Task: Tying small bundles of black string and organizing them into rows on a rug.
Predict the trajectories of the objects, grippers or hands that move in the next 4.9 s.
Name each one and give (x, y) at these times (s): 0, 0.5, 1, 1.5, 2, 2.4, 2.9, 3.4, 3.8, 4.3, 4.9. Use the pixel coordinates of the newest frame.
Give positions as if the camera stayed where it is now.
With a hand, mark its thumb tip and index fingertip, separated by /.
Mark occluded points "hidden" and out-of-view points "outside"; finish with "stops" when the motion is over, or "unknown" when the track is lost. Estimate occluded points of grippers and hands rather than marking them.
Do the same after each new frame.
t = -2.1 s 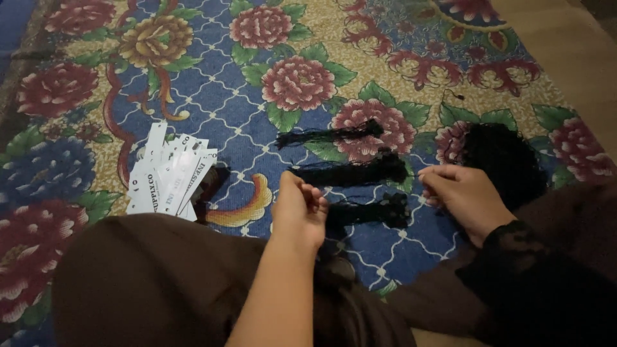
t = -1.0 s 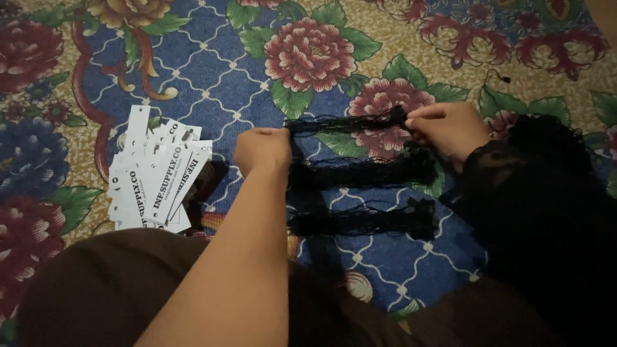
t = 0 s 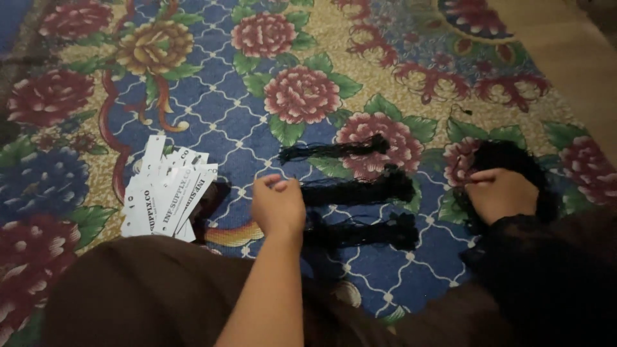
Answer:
thin black string: hidden (463, 192) (467, 189) (462, 182) (446, 195) (420, 218) (411, 225) (401, 225) (385, 222) (372, 214) (377, 194)
left hand: (290, 185)/(279, 180) (299, 200)/(289, 195) (305, 210)/(294, 201) (320, 219)/(314, 208) (391, 230)/(392, 231) (413, 214)/(423, 219) (408, 226)/(402, 228) (387, 227)/(384, 230) (349, 224)/(353, 225) (312, 222)/(313, 221) (307, 198)/(312, 199)
right hand: (472, 188)/(475, 185) (470, 190)/(477, 195) (476, 189)/(482, 190) (470, 183)/(470, 189) (454, 201)/(455, 197) (423, 227)/(422, 216) (420, 228)/(422, 213) (421, 229)/(418, 218) (429, 226)/(423, 214) (436, 212)/(440, 201) (445, 203)/(442, 187)

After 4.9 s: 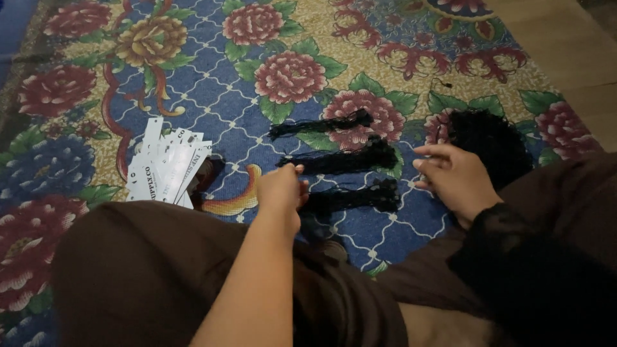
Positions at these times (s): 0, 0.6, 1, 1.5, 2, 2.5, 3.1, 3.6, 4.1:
thin black string: (357, 162) (335, 138) (323, 125) (324, 126) hidden hidden hidden hidden hidden
thin black string: hidden hidden hidden hidden hidden hidden (446, 161) (433, 147) (376, 184)
left hand: (292, 169)/(298, 171) (280, 144)/(277, 141) (273, 139)/(270, 135) (271, 134)/(269, 135) (275, 145)/(265, 145) (285, 161)/(278, 164) (284, 166)/(277, 164) (325, 180)/(326, 179) (363, 185)/(383, 192)
right hand: (418, 166)/(416, 153) (387, 137)/(388, 132) (374, 122)/(374, 118) (373, 124)/(378, 120) (390, 131)/(394, 126) (449, 157)/(455, 158) (455, 156)/(454, 162) (437, 144)/(444, 144) (388, 187)/(385, 183)

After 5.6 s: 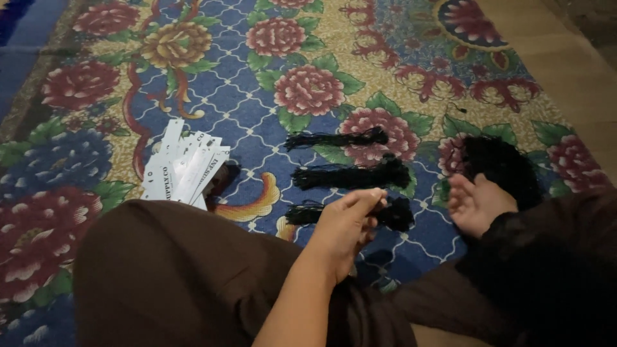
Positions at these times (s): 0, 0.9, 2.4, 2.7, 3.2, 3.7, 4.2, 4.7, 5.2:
thin black string: (385, 197) (373, 216) (355, 158) (344, 140) (338, 136) hidden hidden hidden hidden
left hand: (375, 193)/(385, 197) (372, 214)/(365, 212) (296, 154)/(296, 156) (291, 144)/(285, 148) (289, 143)/(286, 149) (288, 147)/(286, 163) (299, 160)/(300, 170) (305, 169)/(308, 180) (313, 176)/(316, 186)
right hand: (480, 176)/(457, 177) (378, 223)/(378, 224) (416, 158)/(410, 165) (393, 137)/(398, 141) (388, 134)/(393, 137) (433, 148)/(438, 154) (452, 192)/(454, 183) (458, 190)/(467, 193) (457, 179)/(462, 182)

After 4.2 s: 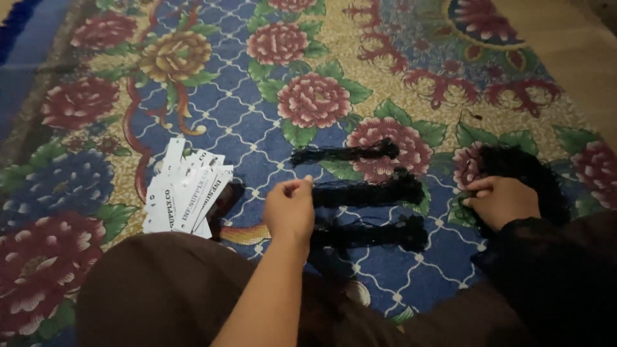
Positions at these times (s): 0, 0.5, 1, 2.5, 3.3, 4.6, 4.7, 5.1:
thin black string: hidden (469, 202) (467, 194) (418, 225) (409, 228) (401, 205) (398, 200) (389, 189)
left hand: (306, 181)/(307, 190) (313, 193)/(316, 203) (322, 202)/(325, 210) (408, 220)/(417, 225) (396, 226)/(401, 222) (377, 206)/(365, 201) (367, 194)/(356, 192) (338, 186)/(327, 187)
right hand: (471, 205)/(472, 196) (476, 203)/(487, 205) (476, 194)/(482, 197) (431, 235)/(424, 226) (422, 240)/(417, 233) (426, 216)/(426, 210) (428, 213)/(429, 207) (439, 193)/(440, 192)

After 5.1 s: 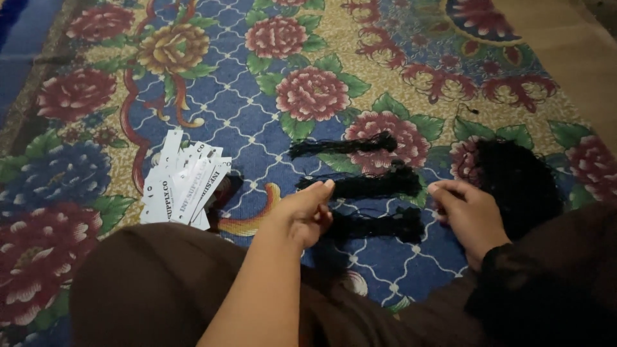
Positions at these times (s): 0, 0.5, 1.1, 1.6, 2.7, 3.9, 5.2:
thin black string: (381, 186) (362, 176) (354, 164) (344, 141) hidden hidden hidden
left hand: (329, 183)/(319, 183) (301, 170)/(295, 170) (295, 166)/(287, 165) (291, 149)/(279, 150) (289, 166)/(291, 173) (284, 194)/(288, 192) (326, 203)/(332, 203)
right hand: (430, 190)/(431, 189) (423, 185)/(422, 184) (406, 165)/(412, 165) (397, 140)/(398, 138) (416, 158)/(420, 153) (467, 194)/(468, 189) (457, 189)/(454, 182)

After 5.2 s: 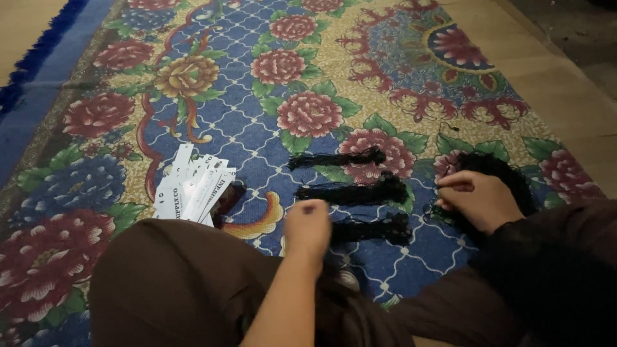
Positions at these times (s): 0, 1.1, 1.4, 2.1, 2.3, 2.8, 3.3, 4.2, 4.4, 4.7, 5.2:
thin black string: (435, 193) (413, 213) (412, 214) (399, 203) (394, 201) (373, 194) (354, 174) (337, 153) hidden hidden hidden
left hand: (323, 209)/(328, 210) (412, 217)/(410, 219) (410, 222)/(417, 224) (362, 218)/(372, 222) (350, 217)/(363, 215) (309, 204)/(322, 205) (297, 177)/(299, 182) (289, 162)/(287, 161) (291, 165)/(284, 164) (288, 174)/(278, 174) (300, 195)/(292, 194)
right hand: (443, 196)/(440, 191) (423, 216)/(418, 208) (422, 218)/(417, 211) (431, 203)/(427, 197) (436, 199)/(428, 197) (437, 195)/(428, 195) (413, 174)/(407, 176) (381, 148)/(385, 147) (384, 150)/(387, 148) (430, 168)/(428, 170) (448, 206)/(448, 202)

